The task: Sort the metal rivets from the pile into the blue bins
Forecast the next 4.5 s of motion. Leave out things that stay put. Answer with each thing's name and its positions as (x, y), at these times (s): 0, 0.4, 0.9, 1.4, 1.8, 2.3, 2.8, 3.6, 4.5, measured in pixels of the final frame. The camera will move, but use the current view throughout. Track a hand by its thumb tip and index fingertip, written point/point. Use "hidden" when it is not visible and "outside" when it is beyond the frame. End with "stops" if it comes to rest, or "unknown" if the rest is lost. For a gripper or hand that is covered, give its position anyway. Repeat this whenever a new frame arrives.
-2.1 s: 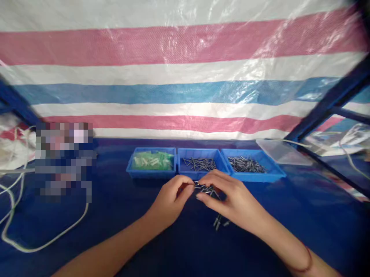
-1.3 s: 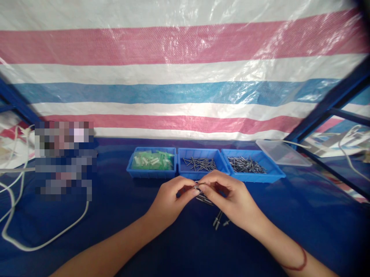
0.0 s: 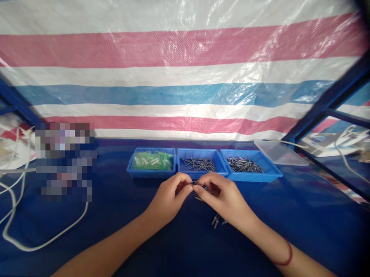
metal rivet: (194, 183) (194, 182) (197, 181) (210, 166) hidden hidden hidden hidden hidden
metal rivet: hidden hidden hidden hidden hidden hidden hidden (224, 221) (203, 187)
pile of metal rivets: (201, 195) (201, 195) (201, 195) (201, 195) (201, 195) (209, 194) (203, 198) stops
left hand: (192, 187)/(191, 188) (195, 187)/(195, 181) (195, 189)/(194, 192) (194, 191)/(194, 174) (214, 231)/(211, 194) (206, 220)/(208, 194) (210, 223)/(205, 191) (200, 205)/(204, 192) (197, 191)/(199, 195)
right hand: (197, 188)/(202, 193) (197, 187)/(198, 192) (202, 182)/(199, 187) (220, 171)/(215, 171) (255, 158)/(258, 160) (224, 214)/(225, 208) (210, 203)/(202, 191) (223, 205)/(223, 206) (208, 187)/(208, 188)

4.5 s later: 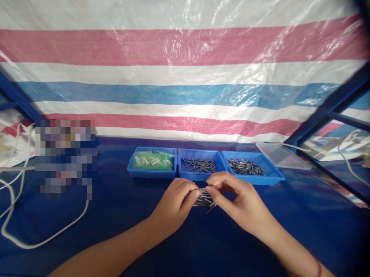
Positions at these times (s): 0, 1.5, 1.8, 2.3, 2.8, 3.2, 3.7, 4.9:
metal rivet: hidden hidden hidden hidden (198, 192) (201, 192) (200, 184) hidden
left hand: (198, 192)/(200, 197) (202, 211)/(197, 193) (197, 208)/(196, 195) (197, 206)/(197, 194) (202, 199)/(200, 203) (200, 199)/(199, 202) (196, 192)/(196, 188) (196, 204)/(197, 196)
right hand: (210, 189)/(209, 189) (264, 159)/(267, 161) (222, 188)/(224, 196) (216, 191)/(216, 196) (201, 192)/(201, 195) (204, 189)/(205, 195) (213, 189)/(208, 193) (218, 205)/(215, 212)

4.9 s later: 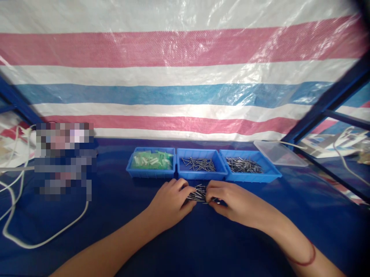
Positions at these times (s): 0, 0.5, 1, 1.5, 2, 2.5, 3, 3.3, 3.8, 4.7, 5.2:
metal rivet: (216, 201) (204, 182) (195, 186) (196, 183) (220, 164) hidden hidden hidden hidden hidden hidden
left hand: (194, 202)/(195, 195) (198, 191)/(198, 189) (191, 184)/(192, 183) (190, 185)/(193, 184) (193, 188)/(194, 183) (199, 209)/(197, 189) (192, 206)/(182, 194) (184, 201)/(181, 198) (184, 193)/(185, 196) (191, 185)/(192, 187) (190, 183)/(191, 186)
right hand: (216, 203)/(213, 210) (208, 181)/(205, 177) (196, 191)/(196, 191) (199, 188)/(200, 189) (227, 168)/(227, 168) (234, 171)/(232, 174) (212, 188)/(209, 191) (207, 191)/(201, 191) (195, 197)/(190, 195) (198, 188)/(198, 197) (202, 187)/(202, 189)

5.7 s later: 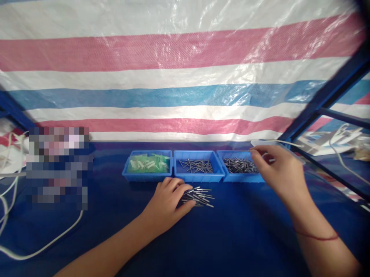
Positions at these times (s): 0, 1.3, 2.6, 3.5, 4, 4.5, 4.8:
metal rivet: hidden hidden hidden (188, 208) (188, 208) (213, 216) (204, 217)
left hand: (193, 203)/(192, 191) (190, 195)/(194, 193) (188, 200)/(191, 198) (190, 196)/(191, 199) (189, 193)/(191, 196) (207, 236)/(212, 215) (205, 228)/(210, 216)
right hand: (251, 154)/(250, 153) (197, 193)/(195, 197) (237, 163)/(237, 162) (197, 190)/(197, 194) (197, 192)/(197, 197) (246, 162)/(249, 163) (222, 187)/(226, 193)

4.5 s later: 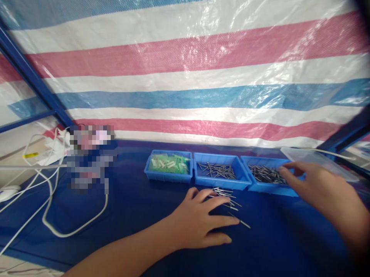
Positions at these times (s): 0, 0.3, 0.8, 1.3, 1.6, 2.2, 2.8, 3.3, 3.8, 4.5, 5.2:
metal rivet: hidden hidden (221, 211) (217, 196) (217, 196) (220, 191) hidden hidden hidden hidden hidden
metal rivet: hidden hidden hidden hidden hidden hidden hidden (212, 191) (218, 192) (242, 167) hidden
metal rivet: (243, 223) (235, 223) stops
left hand: (233, 244)/(238, 222) (230, 235)/(235, 223) (216, 209)/(223, 209) (215, 199)/(217, 196) (214, 195)/(214, 197) (213, 194)/(215, 195) (209, 202)/(211, 201) (208, 193)/(215, 189) (215, 198)/(216, 200) (214, 205)/(211, 196) (214, 196)/(213, 199)
right hand: (279, 170)/(282, 171) (251, 194)/(255, 201) (229, 212)/(231, 217) (221, 202)/(224, 213) (219, 201)/(227, 216) (221, 197)/(222, 201) (279, 167)/(282, 170) (225, 199)/(219, 196) (221, 193)/(223, 198) (252, 175)/(248, 175) (219, 197)/(215, 201)

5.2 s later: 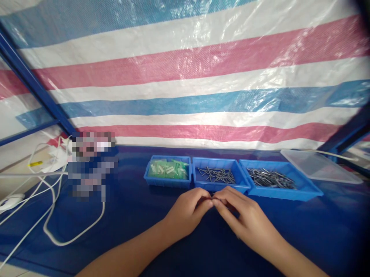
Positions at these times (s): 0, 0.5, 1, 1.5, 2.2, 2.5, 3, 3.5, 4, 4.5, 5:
metal rivet: hidden hidden hidden hidden (212, 196) (213, 197) (215, 195) (218, 197) (224, 185) hidden hidden
left hand: (213, 201)/(213, 205) (207, 194)/(208, 195) (208, 195)/(211, 195) (206, 199)/(210, 196) (207, 198)/(209, 200) (209, 195)/(210, 195) (212, 199)/(213, 199) (217, 206)/(218, 207) (218, 210)/(218, 195) (231, 241)/(228, 232) (212, 213)/(219, 211)
right hand: (218, 202)/(214, 207) (220, 197)/(217, 202) (218, 199)/(216, 202) (272, 169)/(272, 172) (222, 210)/(217, 208) (219, 205)/(215, 206) (222, 200)/(219, 203) (224, 197)/(221, 200) (237, 191)/(229, 189) (264, 173)/(262, 165) (228, 199)/(223, 198)

